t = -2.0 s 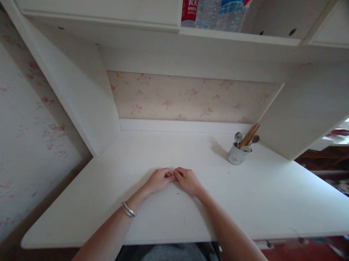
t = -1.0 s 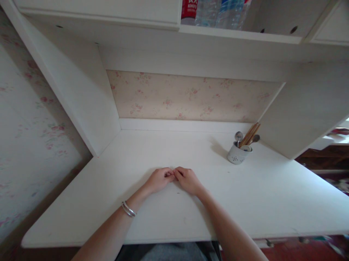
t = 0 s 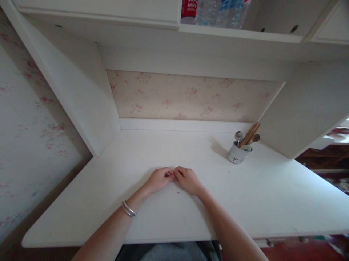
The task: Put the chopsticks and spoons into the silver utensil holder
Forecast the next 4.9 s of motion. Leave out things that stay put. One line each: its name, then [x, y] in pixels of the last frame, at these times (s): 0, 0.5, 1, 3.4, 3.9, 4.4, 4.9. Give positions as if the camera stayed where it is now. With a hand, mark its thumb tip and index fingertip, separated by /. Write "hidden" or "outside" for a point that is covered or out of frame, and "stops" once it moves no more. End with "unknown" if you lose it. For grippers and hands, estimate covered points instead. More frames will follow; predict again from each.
silver perforated utensil holder: [238, 153] [238, 153] hidden [165, 186] [166, 175] [163, 170] [157, 132]
bunch of chopsticks and spoons: [248, 137] [248, 137] hidden hidden hidden [130, 142] [130, 142]
right hand: [175, 171]/[174, 178] [199, 154]/[201, 155] unknown

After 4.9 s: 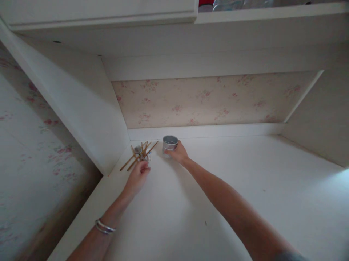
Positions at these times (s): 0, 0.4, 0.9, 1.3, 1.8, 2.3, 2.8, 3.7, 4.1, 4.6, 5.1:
silver perforated utensil holder: [170, 146] [162, 143] stops
left hand: [148, 167]/[147, 164] [156, 177]/[157, 177] [174, 181]/[175, 181] [189, 192]/[190, 199] [189, 193]/[190, 201] stops
right hand: [165, 152]/[172, 142] [160, 153]/[169, 140] [186, 195]/[183, 197] [187, 210]/[184, 214] [187, 208]/[188, 218] stops

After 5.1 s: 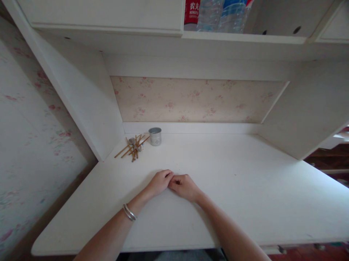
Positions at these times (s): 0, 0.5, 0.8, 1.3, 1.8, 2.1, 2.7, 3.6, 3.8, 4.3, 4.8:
silver perforated utensil holder: [155, 137] [155, 137] [155, 137] [155, 137] [155, 137] [155, 137] [155, 137] [157, 139] [166, 143] [189, 171] [188, 170]
bunch of chopsticks and spoons: [134, 146] [134, 146] [134, 146] [134, 146] [134, 146] [134, 146] [136, 158] [139, 178] [140, 179] [147, 186] [149, 186]
left hand: [174, 173]/[174, 180] [174, 173]/[174, 180] [173, 173]/[174, 180] [173, 173]/[174, 180] [174, 173]/[174, 180] [167, 162]/[168, 166] unknown
right hand: [171, 184]/[172, 190] [171, 183]/[172, 190] [171, 183]/[171, 190] [171, 183]/[172, 190] [171, 183]/[171, 190] [170, 182]/[169, 189] [168, 158]/[169, 163] [159, 137]/[160, 137] [169, 141]/[169, 142] [197, 173]/[194, 172] [204, 177]/[206, 168]

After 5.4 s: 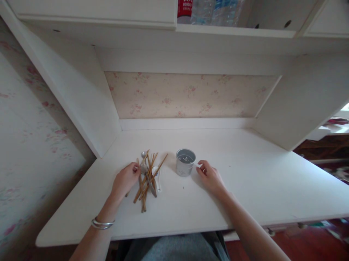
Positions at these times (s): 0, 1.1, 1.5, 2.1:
wooden chopstick: [139, 170] [139, 170] [139, 158] [179, 132]
left hand: [140, 168]/[140, 167] [141, 166]/[138, 173] [139, 151]/[138, 158] [178, 121]/[177, 124]
right hand: [199, 168]/[197, 164] [198, 169]/[196, 165] [198, 169]/[197, 163] [182, 168]/[189, 153]

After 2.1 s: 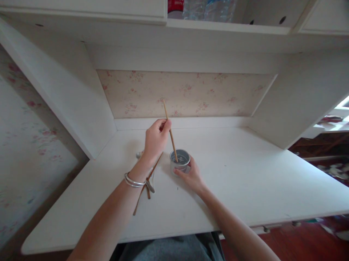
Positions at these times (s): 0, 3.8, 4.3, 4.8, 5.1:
wooden chopstick: [171, 133] [178, 148] stops
wooden chopstick: hidden [177, 126] [189, 143] [181, 147] [180, 147]
right hand: [175, 169]/[183, 153] [171, 135]/[170, 136] [186, 146]/[186, 146] [180, 150]/[179, 152] [179, 151]/[178, 154]

